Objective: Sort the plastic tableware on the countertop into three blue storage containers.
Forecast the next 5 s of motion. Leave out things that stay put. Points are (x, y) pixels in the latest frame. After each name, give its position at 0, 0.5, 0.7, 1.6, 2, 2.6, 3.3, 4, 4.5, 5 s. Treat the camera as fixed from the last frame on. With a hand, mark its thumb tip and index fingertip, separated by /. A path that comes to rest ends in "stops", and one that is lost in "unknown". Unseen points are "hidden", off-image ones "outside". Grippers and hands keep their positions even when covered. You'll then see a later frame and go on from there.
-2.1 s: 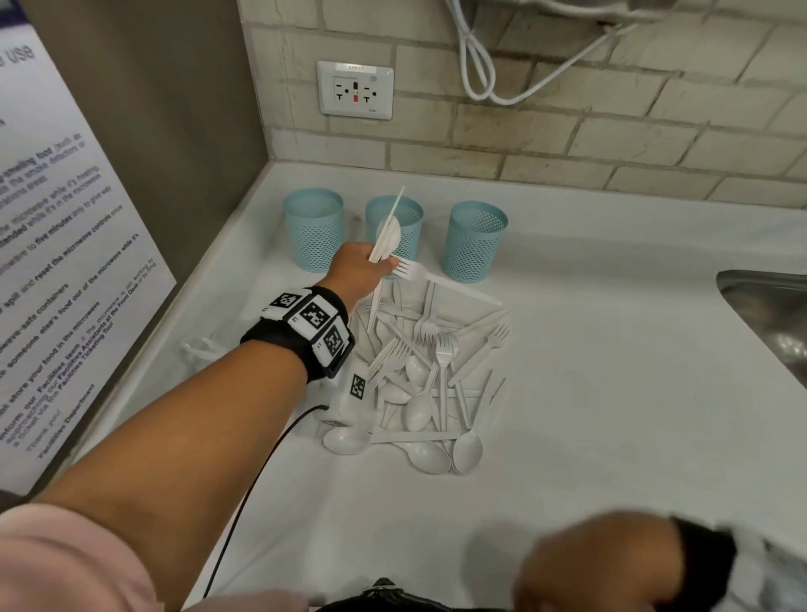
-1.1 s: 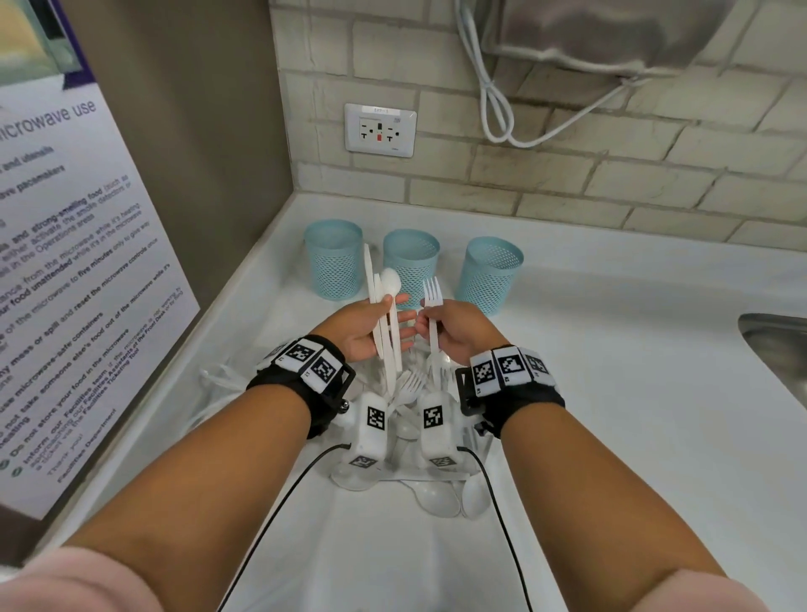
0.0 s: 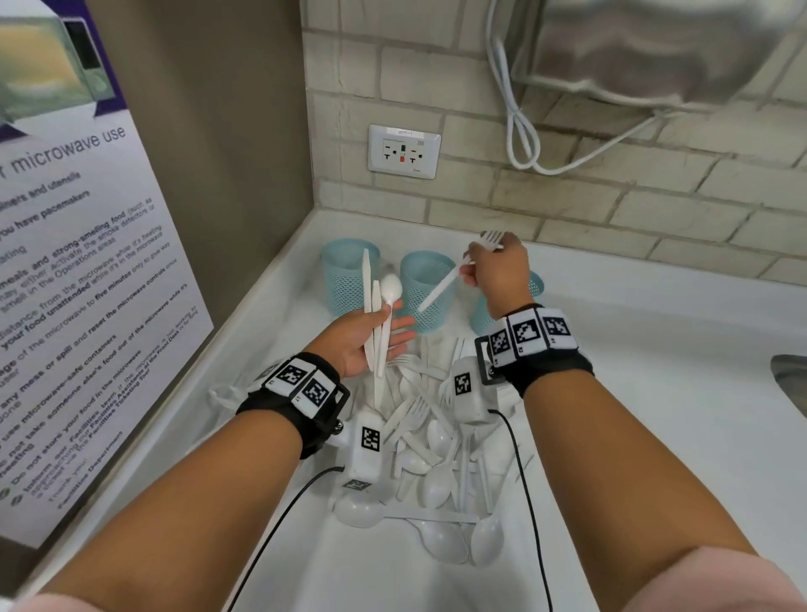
white plastic fork: (459, 270) (474, 256) (460, 260) (437, 266) stops
white plastic spoon: (387, 318) (401, 314) (401, 317) (509, 268) (538, 270) (516, 272) stops
pair of white plastic knives: (373, 322) (387, 318) (386, 318) (415, 333) (418, 331) (416, 347) (419, 336) (410, 330) (401, 214) (365, 254)
left hand: (391, 307)/(406, 302) (402, 304)/(417, 303) (403, 314)/(418, 304) (431, 306)/(447, 312) (426, 298)/(448, 321) (416, 281)/(461, 340) (414, 287)/(445, 331) (395, 307)/(391, 293) (377, 364)/(355, 364) (373, 402)/(346, 389)
right hand: (475, 246)/(478, 242) (470, 253)/(465, 260) (464, 257)/(470, 249) (551, 248)/(545, 241) (555, 267)/(547, 267) (430, 301)/(428, 295) (448, 297)/(451, 305) (410, 339)/(412, 345) (392, 218)/(392, 219) (367, 253)/(366, 236)

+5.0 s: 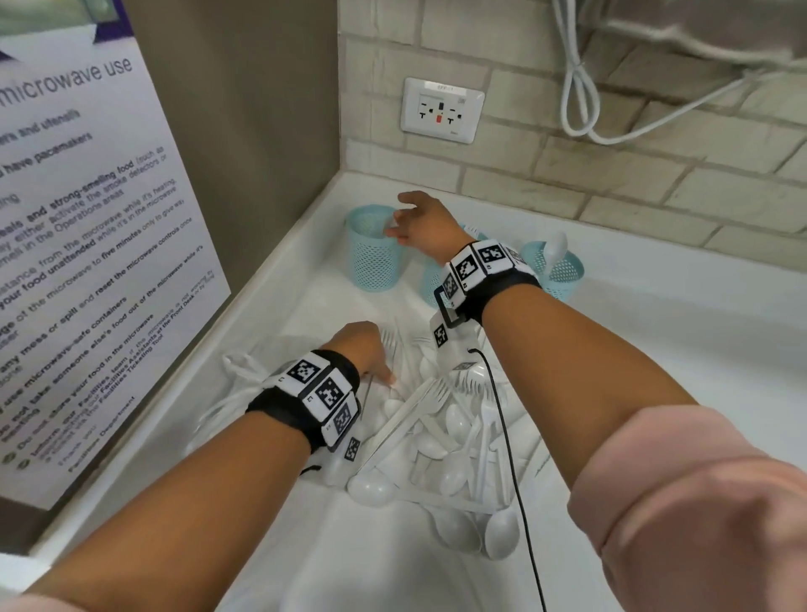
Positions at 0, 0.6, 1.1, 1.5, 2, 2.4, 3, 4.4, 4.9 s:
bunch of white plastic forks: hidden hidden hidden (472, 336) (482, 345) (490, 342) (507, 348) (496, 325) (473, 330)
white plastic fork: hidden hidden hidden hidden (408, 332) (414, 315) (424, 288) (415, 311) (429, 314)
pair of white plastic knives: hidden hidden hidden hidden hidden hidden (414, 290) (422, 326) (436, 325)
white plastic spoon: hidden hidden hidden hidden hidden hidden hidden (474, 311) (454, 327)
left hand: (391, 380)/(364, 365) (393, 381)/(382, 375) (390, 372)/(389, 369) (387, 349)/(393, 357) (427, 349)/(394, 345) (412, 344)/(396, 352) (410, 309)/(404, 302) (433, 332)/(437, 322) (447, 323)/(464, 326)
right hand: (395, 223)/(394, 203) (527, 359)/(533, 351) (491, 361)/(471, 343) (493, 336)/(493, 331) (494, 357)/(503, 350) (503, 354)/(508, 346) (491, 367)/(512, 386) (473, 328)/(470, 331) (442, 336)/(446, 335)

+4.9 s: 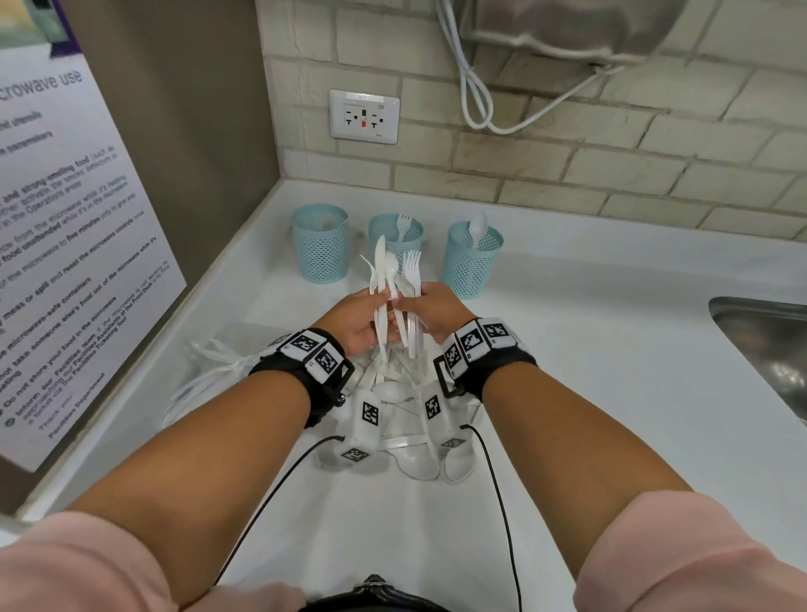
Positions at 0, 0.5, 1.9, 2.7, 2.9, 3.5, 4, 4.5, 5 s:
bunch of white plastic forks: (412, 297) (402, 297) (434, 270) (439, 279) (441, 278) (432, 273) (432, 274) (431, 274) (425, 276)
white plastic fork: (373, 288) (364, 288) (362, 285) (369, 290) (382, 292) (389, 290) (397, 289) (391, 292) hidden
white plastic spoon: (396, 297) (381, 295) (380, 284) (373, 294) (375, 293) (379, 288) (383, 285) (374, 283) (368, 287)
left hand: (390, 293)/(404, 294) (390, 295)/(395, 289) (389, 294)/(395, 281) (383, 290)/(389, 289) (380, 258)/(400, 286) (401, 275)/(407, 290) (410, 281)/(411, 286) (398, 271)/(400, 286) (380, 280)/(393, 297)
right hand: (387, 305)/(390, 304) (386, 297)/(394, 305) (432, 259)/(426, 264) (432, 257)/(429, 267) (413, 251)/(420, 281) (403, 270)/(415, 286) (403, 268)/(421, 290) (401, 269)/(408, 288) (423, 251)/(418, 248)

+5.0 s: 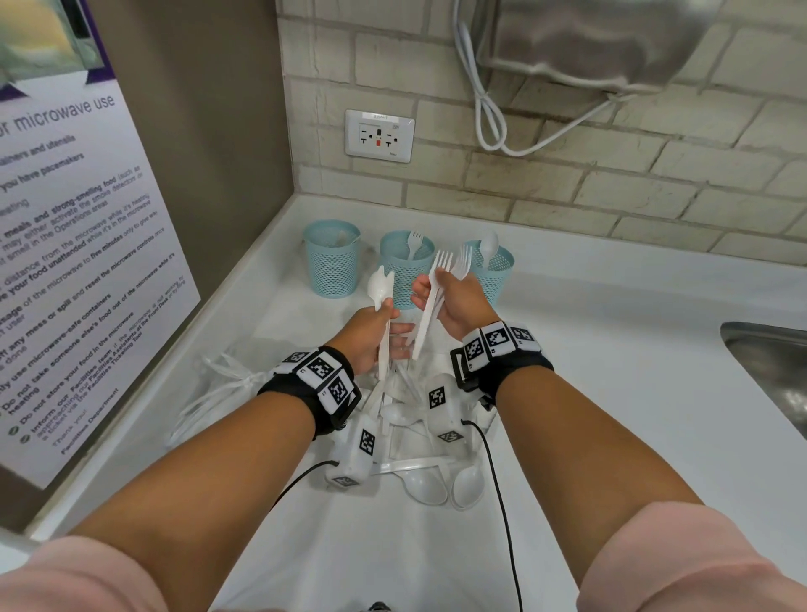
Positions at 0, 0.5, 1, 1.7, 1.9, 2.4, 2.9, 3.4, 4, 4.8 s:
bunch of white plastic forks: (436, 297) (413, 261) (434, 226) (412, 242) stops
pair of white plastic knives: (386, 328) (382, 314) (377, 295) (380, 303) (384, 304) (383, 307) (381, 273) (356, 212) (349, 233) (349, 233)
white plastic spoon: (380, 305) (372, 289) (367, 283) (369, 292) (371, 292) (369, 297) (342, 297) (325, 290) (352, 286) (510, 232)
left hand: (392, 298)/(403, 316) (384, 279)/(399, 292) (374, 273)/(391, 285) (380, 284)/(399, 290) (382, 287)/(402, 294) (382, 295)/(403, 299) (356, 285)/(371, 287) (309, 262)/(345, 272) (355, 275)/(368, 273) (389, 336)/(379, 334)
right hand: (435, 271)/(430, 268) (389, 270)/(391, 281) (414, 230)/(417, 244) (427, 228)/(431, 241) (412, 248)/(416, 262) (401, 267)/(400, 261) (403, 235)/(405, 226) (389, 171)/(381, 179) (384, 205)/(383, 209) (556, 196)/(542, 201)

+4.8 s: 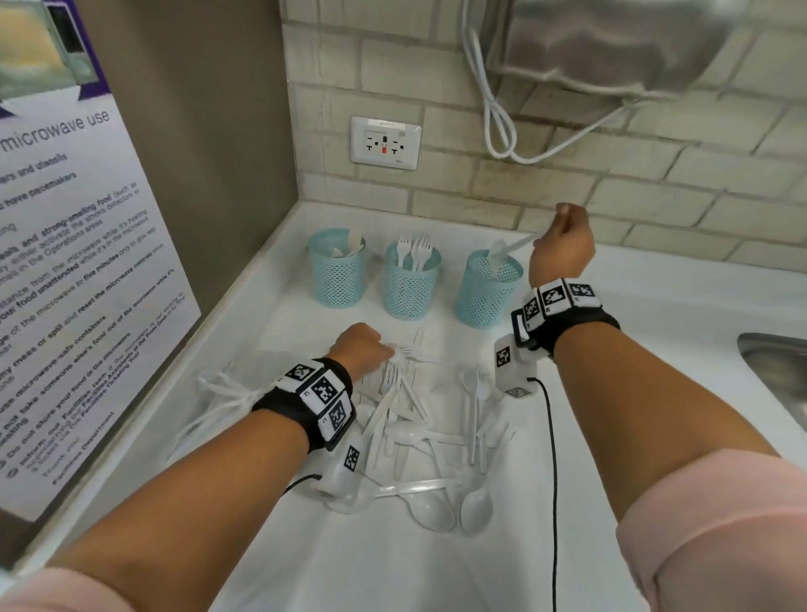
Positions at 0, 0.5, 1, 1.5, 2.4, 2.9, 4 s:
white plastic spoon: (520, 244) (514, 274) stops
white plastic spoon: hidden hidden (436, 359) (423, 306) (467, 388) hidden hidden
pair of white plastic spoons: hidden hidden hidden hidden (428, 471) (413, 391) (381, 385)
pile of white plastic cutlery: (422, 435) (422, 435) (422, 435) (422, 435) (433, 436) (419, 390) (422, 404)
left hand: (395, 350)/(384, 346) (389, 360)/(345, 342) (355, 380)/(336, 359) (399, 394)/(360, 373) (396, 499)/(399, 379) (397, 407)/(398, 381) (391, 380)/(392, 397)
right hand: (568, 206)/(554, 211) (546, 256)/(547, 250) (436, 366)/(439, 352) (432, 322)/(436, 321) (465, 426)/(505, 421) (449, 387)/(454, 384) (445, 345)/(448, 366)

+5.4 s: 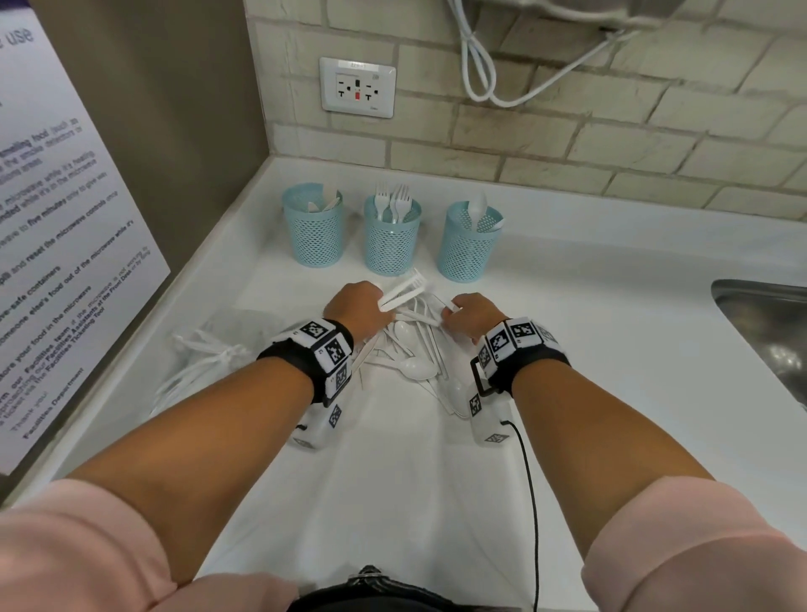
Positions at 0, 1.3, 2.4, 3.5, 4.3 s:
pair of white plastic spoons: (397, 295) (360, 262) (349, 253) (337, 255) (324, 269)
white plastic fork: (435, 298) (416, 283) (410, 195) (411, 200) hidden
white plastic knife: hidden (375, 281) (370, 271) (366, 251) (339, 173)
left hand: (396, 314)/(380, 318) (381, 268)/(380, 263) (371, 258)/(371, 248) (354, 242)/(363, 239) (327, 252)/(334, 248)
right hand: (442, 319)/(448, 322) (415, 288)/(409, 285) (408, 201)/(414, 193) (388, 266)/(390, 277) (371, 146)/(353, 140)

